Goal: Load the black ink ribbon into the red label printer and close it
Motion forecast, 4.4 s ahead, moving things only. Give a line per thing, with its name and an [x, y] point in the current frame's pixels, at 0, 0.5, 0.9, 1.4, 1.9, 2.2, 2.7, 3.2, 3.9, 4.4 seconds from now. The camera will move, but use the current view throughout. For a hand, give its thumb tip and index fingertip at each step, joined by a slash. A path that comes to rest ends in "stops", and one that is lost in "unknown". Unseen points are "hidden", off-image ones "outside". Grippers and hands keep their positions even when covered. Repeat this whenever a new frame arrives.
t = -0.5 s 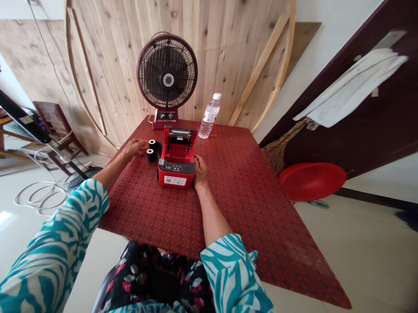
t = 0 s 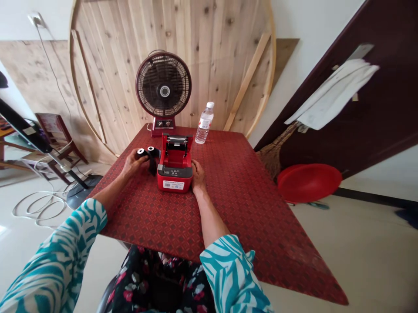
black ink ribbon roll: [142, 155] [176, 160] [175, 162] [174, 162] [174, 162] hidden hidden hidden hidden hidden
left hand: [149, 156]/[145, 152] [175, 162]/[177, 158] [174, 165]/[177, 166] [167, 136]/[165, 131] [166, 135]/[170, 139] [162, 155]/[168, 161] [161, 170]/[165, 155] [160, 173]/[161, 167] [161, 163]/[158, 164] [161, 164]/[158, 165]

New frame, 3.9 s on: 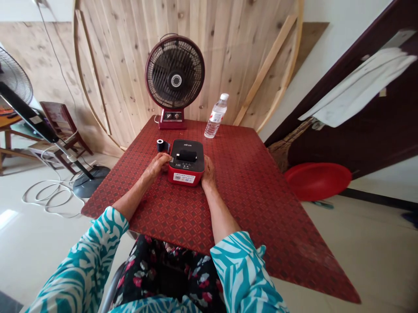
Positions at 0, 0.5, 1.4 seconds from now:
left hand: [171, 157]/[168, 158] [172, 158]/[168, 159] [193, 149]/[194, 147]

